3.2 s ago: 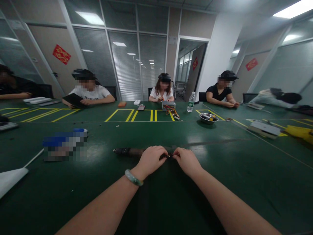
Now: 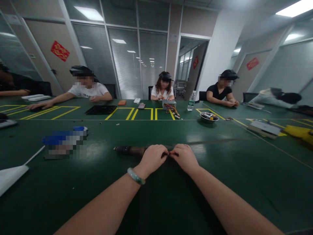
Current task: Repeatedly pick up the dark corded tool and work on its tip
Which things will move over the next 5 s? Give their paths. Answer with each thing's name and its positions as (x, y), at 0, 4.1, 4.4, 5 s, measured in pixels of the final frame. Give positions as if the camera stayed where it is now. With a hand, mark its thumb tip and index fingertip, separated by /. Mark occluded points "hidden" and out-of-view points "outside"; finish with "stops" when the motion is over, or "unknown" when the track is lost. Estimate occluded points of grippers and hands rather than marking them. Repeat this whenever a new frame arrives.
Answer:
dark corded electric screwdriver: (150, 151) (251, 154) (251, 154) (235, 150)
left hand: (166, 156)/(167, 154) (167, 162)/(168, 149) (168, 161)/(168, 148) (168, 161)/(168, 145)
right hand: (171, 154)/(171, 155) (141, 163)/(136, 159) (185, 140)/(188, 130) unknown

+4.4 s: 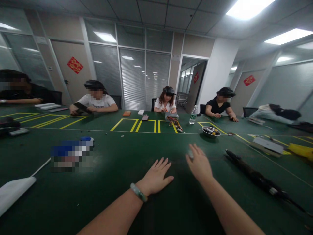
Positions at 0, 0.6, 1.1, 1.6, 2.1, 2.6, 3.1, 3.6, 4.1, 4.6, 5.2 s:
dark corded electric screwdriver: (256, 176) (239, 169) (230, 166) (150, 168) (148, 172) (148, 168) stops
left hand: (173, 179)/(173, 164) (173, 178)/(173, 162) (174, 177)/(172, 158) (175, 175)/(176, 155) (171, 178)/(169, 169) (164, 174)/(166, 171) (165, 172)/(166, 170) stops

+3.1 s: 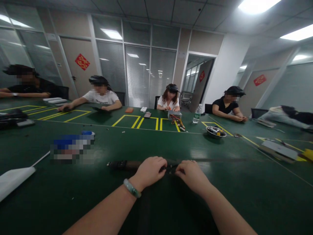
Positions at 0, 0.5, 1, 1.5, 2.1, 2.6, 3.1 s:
right hand: (178, 172)/(177, 174) (175, 169)/(174, 170) (175, 170)/(174, 171) (173, 171)/(173, 172) (171, 170)/(172, 173) (171, 169)/(170, 168) (171, 169)/(170, 169)

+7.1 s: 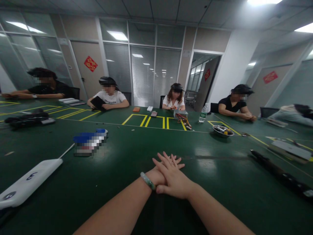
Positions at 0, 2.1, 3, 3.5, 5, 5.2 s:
dark corded electric screwdriver: (282, 174) hidden (165, 155) stops
left hand: (199, 171)/(189, 151) (184, 172)/(184, 156) (175, 164)/(179, 147) (176, 161)/(178, 157) (176, 162)/(177, 161) (176, 162)/(177, 161)

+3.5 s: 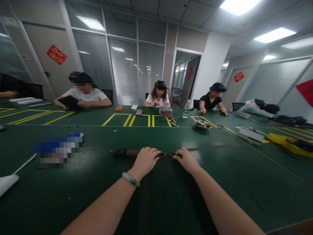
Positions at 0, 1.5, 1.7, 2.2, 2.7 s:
right hand: (174, 157)/(175, 159) (166, 159)/(167, 160) stops

